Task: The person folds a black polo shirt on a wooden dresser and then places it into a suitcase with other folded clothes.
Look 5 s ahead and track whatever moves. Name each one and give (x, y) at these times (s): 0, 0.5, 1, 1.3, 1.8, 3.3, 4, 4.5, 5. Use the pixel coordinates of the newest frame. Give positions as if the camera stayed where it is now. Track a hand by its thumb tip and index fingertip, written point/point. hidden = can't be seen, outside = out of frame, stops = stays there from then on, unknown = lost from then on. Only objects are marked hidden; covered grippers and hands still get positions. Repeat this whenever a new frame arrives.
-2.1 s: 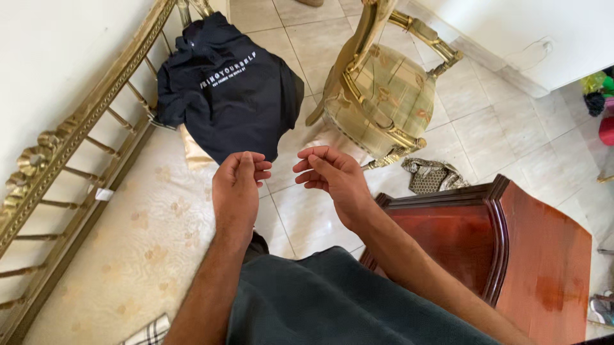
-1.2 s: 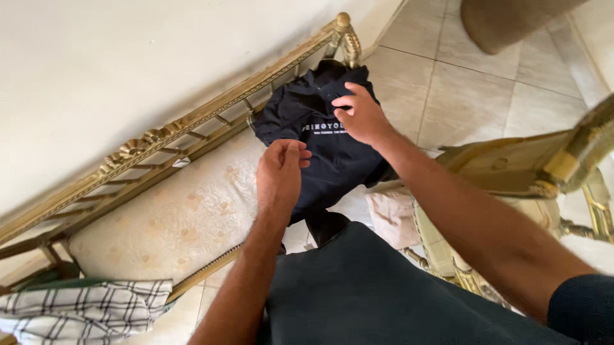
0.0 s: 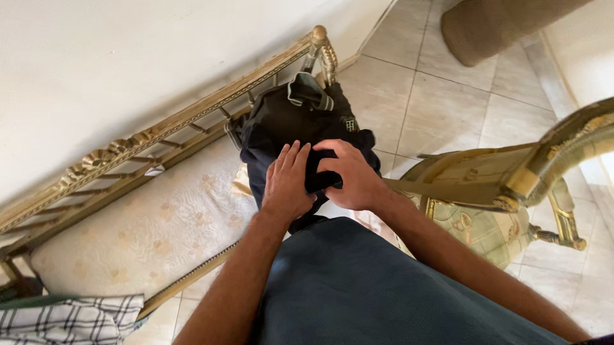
black polo shirt with white lettering: (319, 172) (317, 209) (355, 289) outside outside outside outside outside outside
left hand: (312, 197)/(307, 147) (303, 221)/(291, 208) (334, 294)/(359, 279) outside outside outside outside outside outside
right hand: (330, 187)/(322, 172) (337, 236)/(337, 226) (358, 330)/(377, 316) outside outside outside outside outside outside

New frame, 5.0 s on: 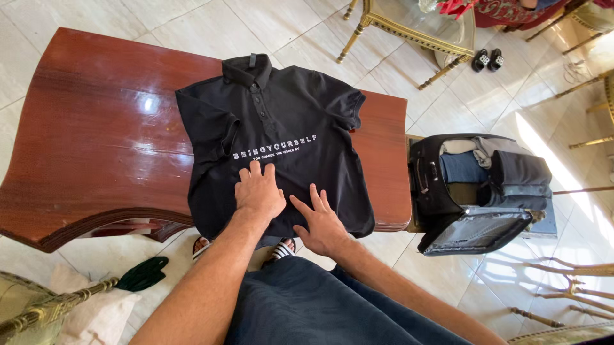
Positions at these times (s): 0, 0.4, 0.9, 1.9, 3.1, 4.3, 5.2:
black polo shirt with white lettering: (278, 160) (269, 163) (265, 165) (272, 153) (274, 139) (262, 143) (241, 137)
left hand: (281, 194)/(268, 169) (192, 153)/(139, 131) (221, 187)/(210, 150) (234, 181)/(229, 146) (260, 215)/(238, 165) (214, 140)/(200, 108) (172, 127)/(157, 85)
right hand: (296, 230)/(292, 197) (289, 221)/(287, 196) (290, 208)/(296, 183) (317, 199)/(340, 177) (334, 192)/(348, 168) (273, 207)/(289, 174) (230, 221)/(271, 183)

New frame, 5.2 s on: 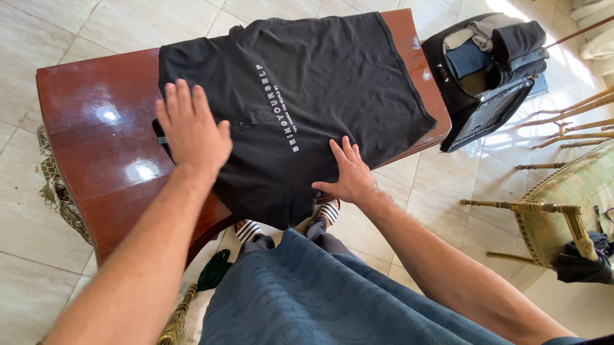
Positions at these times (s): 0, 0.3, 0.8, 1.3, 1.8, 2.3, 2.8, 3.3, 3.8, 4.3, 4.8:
black polo shirt with white lettering: (296, 107) (298, 109) (307, 109) (307, 104) (310, 104) (318, 105) (312, 106) (314, 105) (310, 107) (311, 106) (317, 106)
left hand: (226, 123)/(195, 86) (309, 214)/(294, 153) (320, 201)/(302, 150) (325, 187)/(300, 143) (301, 197)/(302, 142) (332, 172)/(290, 144) (320, 159)/(286, 114) (321, 167)/(283, 101) stops
right hand: (316, 188)/(333, 140) (320, 187)/(322, 156) (416, 137)/(431, 119) (441, 127)/(442, 125) (443, 130)/(444, 124) (366, 130)/(363, 101) (400, 102)/(411, 79) (295, 93)/(288, 63) (369, 33)/(382, 12) (379, 20)/outside (391, 103)/(391, 78)

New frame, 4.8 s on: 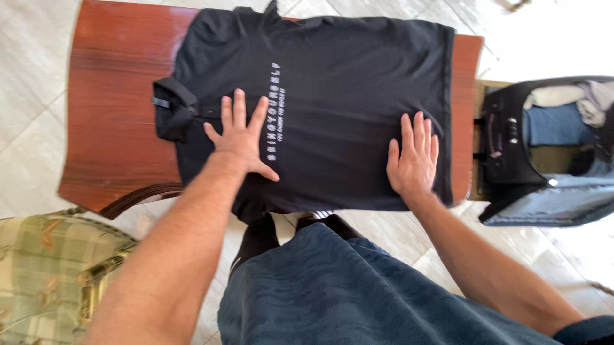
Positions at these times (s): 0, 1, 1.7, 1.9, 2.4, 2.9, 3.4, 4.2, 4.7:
black polo shirt with white lettering: (297, 115) (309, 122) (293, 116) (290, 112) (273, 106) (258, 111) (268, 98) (280, 101) (299, 101)
left hand: (275, 182)/(264, 97) (233, 119)/(203, 93) (211, 134)/(192, 104) (201, 126)/(183, 93) (177, 133)/(137, 87) (199, 139)/(192, 102) (228, 161)/(198, 128) (291, 185)/(294, 142) (362, 216)/(362, 175)
right hand: (389, 143)/(402, 115) (364, 149)/(361, 122) (275, 152)/(271, 125) (279, 118)/(284, 96) (212, 71)/(236, 34) (299, 149)/(323, 129) (336, 95)/(353, 61) (396, 155)/(416, 138) (417, 165)/(421, 165)

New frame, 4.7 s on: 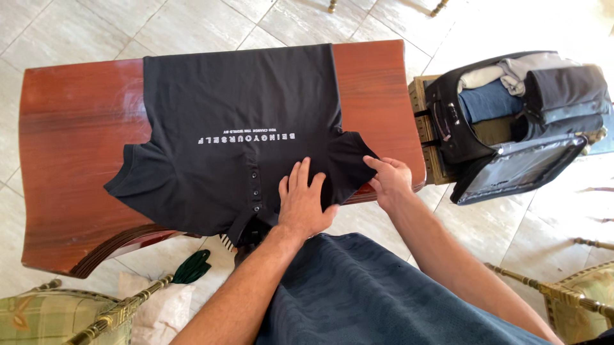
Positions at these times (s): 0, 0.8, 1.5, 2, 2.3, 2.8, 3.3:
black polo shirt with white lettering: (247, 122) (247, 122) (238, 123) (243, 119) (240, 120) (232, 119) (224, 122)
left hand: (327, 215)/(320, 178) (294, 148)/(287, 146) (263, 161)/(252, 153) (296, 206)/(299, 151) (313, 200)/(302, 150) (217, 194)/(177, 180) (137, 182)/(119, 189)
right hand: (368, 159)/(373, 158) (332, 160)/(328, 152) (291, 189)/(307, 140) (326, 125)/(326, 96) (328, 132)/(328, 102) (263, 187)/(254, 163) (207, 185)/(206, 174)

